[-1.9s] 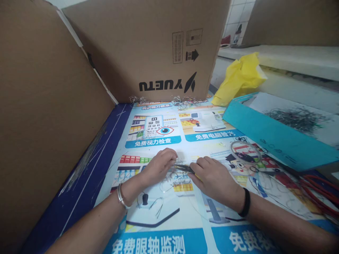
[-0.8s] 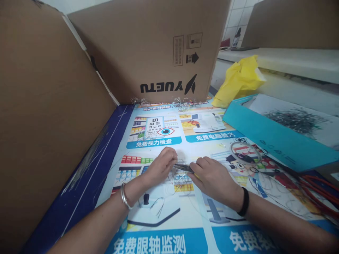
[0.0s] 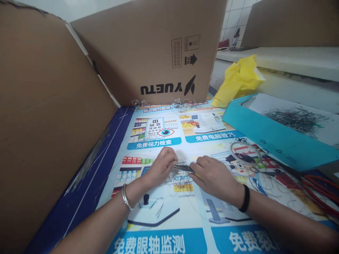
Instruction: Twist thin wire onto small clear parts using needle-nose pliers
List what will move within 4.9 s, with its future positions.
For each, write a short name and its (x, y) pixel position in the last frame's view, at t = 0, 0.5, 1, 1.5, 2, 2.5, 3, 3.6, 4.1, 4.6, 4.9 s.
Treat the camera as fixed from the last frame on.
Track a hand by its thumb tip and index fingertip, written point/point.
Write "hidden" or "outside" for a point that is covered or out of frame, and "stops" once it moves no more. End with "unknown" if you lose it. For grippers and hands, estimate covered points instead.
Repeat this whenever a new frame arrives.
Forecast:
left hand: (177, 161)/(177, 164) (178, 161)/(178, 165) (177, 161)/(178, 166) (179, 161)/(178, 166) (179, 162)/(178, 167) (181, 164)/(179, 169) (179, 163)/(178, 168) (177, 162)/(178, 166) (179, 164)/(179, 170) (180, 166)/(179, 173) (179, 165)/(179, 170)

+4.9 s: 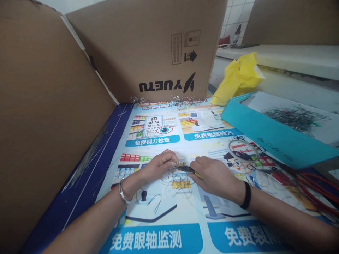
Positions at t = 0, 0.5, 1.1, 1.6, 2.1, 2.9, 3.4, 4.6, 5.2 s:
yellow-handled needle-nose pliers: (190, 169) (190, 170) (191, 170) (190, 170) (190, 171) (189, 171) (190, 172) (189, 171) (201, 170)
right hand: (192, 174)/(195, 171) (194, 174)/(197, 173) (194, 174)/(196, 173) (193, 173)/(196, 173) (193, 174)/(195, 174) (193, 175)/(195, 174) (193, 175)/(195, 174) (193, 175)/(195, 174) (203, 174)/(207, 172)

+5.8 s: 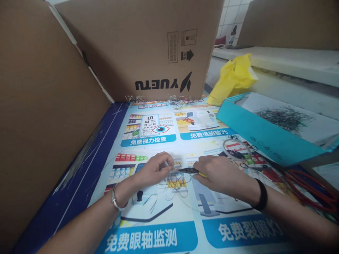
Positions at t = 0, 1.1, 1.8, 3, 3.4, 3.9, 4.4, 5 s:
yellow-handled needle-nose pliers: (193, 171) (188, 170) (189, 169) (186, 167) stops
left hand: (170, 168)/(172, 168) (170, 165)/(170, 172) (169, 164)/(169, 168) (167, 160)/(167, 164) stops
right hand: (197, 174)/(200, 172) (194, 171)/(198, 175) (195, 171)/(198, 172) (189, 170)/(192, 171) (189, 171)/(192, 171) (190, 169)/(193, 168) stops

